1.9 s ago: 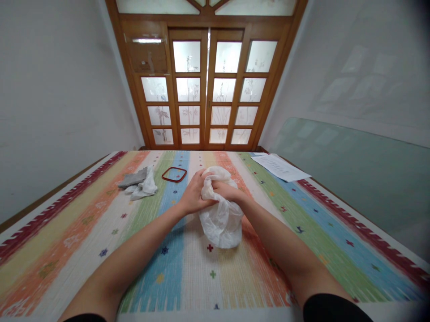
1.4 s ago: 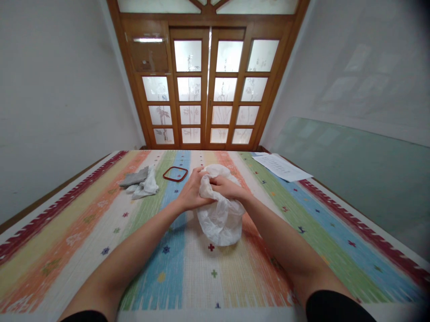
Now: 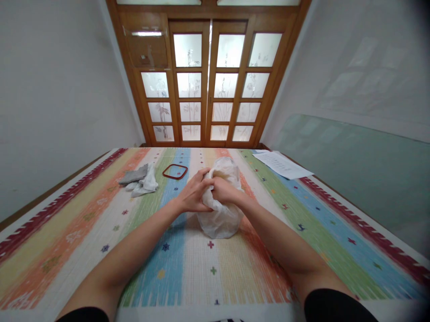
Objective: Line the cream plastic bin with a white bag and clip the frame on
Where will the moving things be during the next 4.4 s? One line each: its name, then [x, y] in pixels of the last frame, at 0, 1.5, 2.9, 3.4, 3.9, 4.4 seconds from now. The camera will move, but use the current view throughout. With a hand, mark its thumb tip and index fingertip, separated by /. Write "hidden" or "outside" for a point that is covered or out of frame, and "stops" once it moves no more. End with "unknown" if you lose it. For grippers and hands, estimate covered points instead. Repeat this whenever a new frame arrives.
left hand: [214, 209]/[217, 184] [209, 198]/[210, 174] [213, 202]/[212, 167] [213, 201]/[212, 168] [213, 200]/[211, 168] [213, 197]/[212, 169]

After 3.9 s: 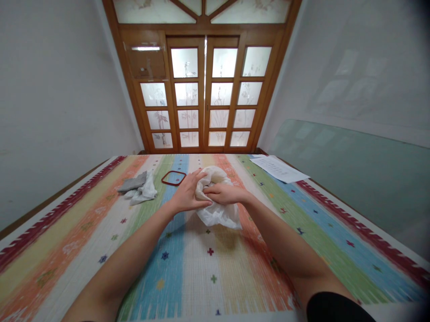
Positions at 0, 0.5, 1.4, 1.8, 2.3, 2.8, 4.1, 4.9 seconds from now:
right hand: [207, 197]/[209, 203] [204, 197]/[206, 203] [204, 199]/[205, 204] [205, 200]/[205, 204] [205, 200]/[205, 204] [205, 198]/[205, 203] [205, 187]/[204, 190] [205, 190]/[205, 192]

